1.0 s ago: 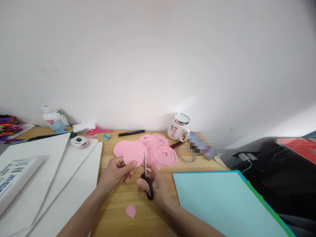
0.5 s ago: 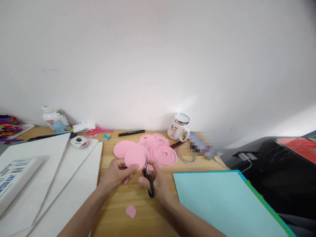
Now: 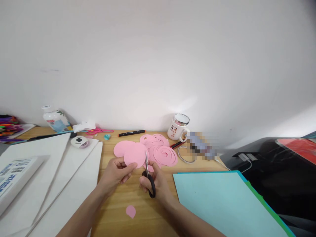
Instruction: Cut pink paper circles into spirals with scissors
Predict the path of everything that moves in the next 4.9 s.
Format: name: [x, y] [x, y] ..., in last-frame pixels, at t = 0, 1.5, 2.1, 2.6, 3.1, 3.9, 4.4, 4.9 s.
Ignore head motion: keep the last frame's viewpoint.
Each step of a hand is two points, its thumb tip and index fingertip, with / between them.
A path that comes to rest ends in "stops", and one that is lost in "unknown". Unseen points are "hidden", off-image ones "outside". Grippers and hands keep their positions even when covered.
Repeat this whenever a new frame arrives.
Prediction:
right hand: [138, 178]/[144, 167] [137, 179]/[143, 167] [135, 181]/[142, 169] [136, 180]/[144, 167] [137, 180]/[141, 168] [135, 183]/[143, 168] [134, 183]/[140, 169] [134, 186]/[142, 169]

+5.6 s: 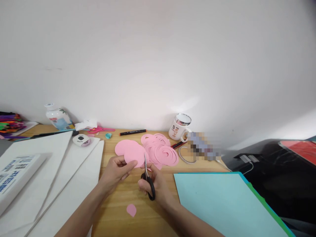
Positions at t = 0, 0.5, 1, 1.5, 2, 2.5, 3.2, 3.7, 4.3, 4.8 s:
left hand: [139, 163]/[128, 170] [139, 161]/[133, 169] [139, 164]/[133, 172] [139, 163]/[130, 170] [141, 163]/[134, 172] [140, 165]/[134, 172] [139, 161]/[133, 169] [140, 165]/[135, 172] stops

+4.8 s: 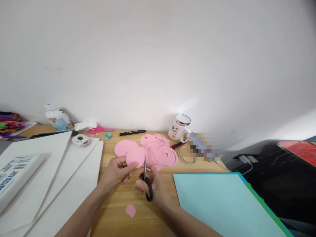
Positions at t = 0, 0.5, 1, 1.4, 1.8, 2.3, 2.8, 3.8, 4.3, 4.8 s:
right hand: [134, 182]/[140, 170] [136, 181]/[142, 168] [137, 181]/[141, 168] [135, 182]/[140, 169] [134, 187]/[140, 170] [134, 185]/[141, 170] [135, 184]/[141, 171] [134, 186]/[141, 170] [134, 185]/[139, 170] [132, 189]/[140, 169]

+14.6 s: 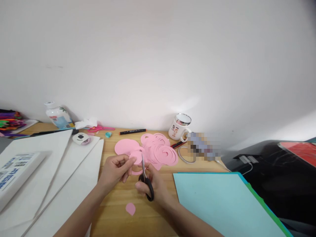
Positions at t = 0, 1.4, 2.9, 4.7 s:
black-handled scissors: [145, 176] [143, 179] [175, 142] [133, 218]
pink paper circle / spiral: [137, 159] [137, 161] [165, 133] [161, 153]
small pink paper piece: hidden hidden [133, 171] [115, 228]
left hand: [136, 160]/[129, 173] [137, 160]/[131, 175] [135, 174]/[131, 178] [124, 158]/[126, 152]
right hand: [134, 185]/[140, 170] [132, 189]/[138, 174] [166, 138]/[167, 137] outside/[123, 233]

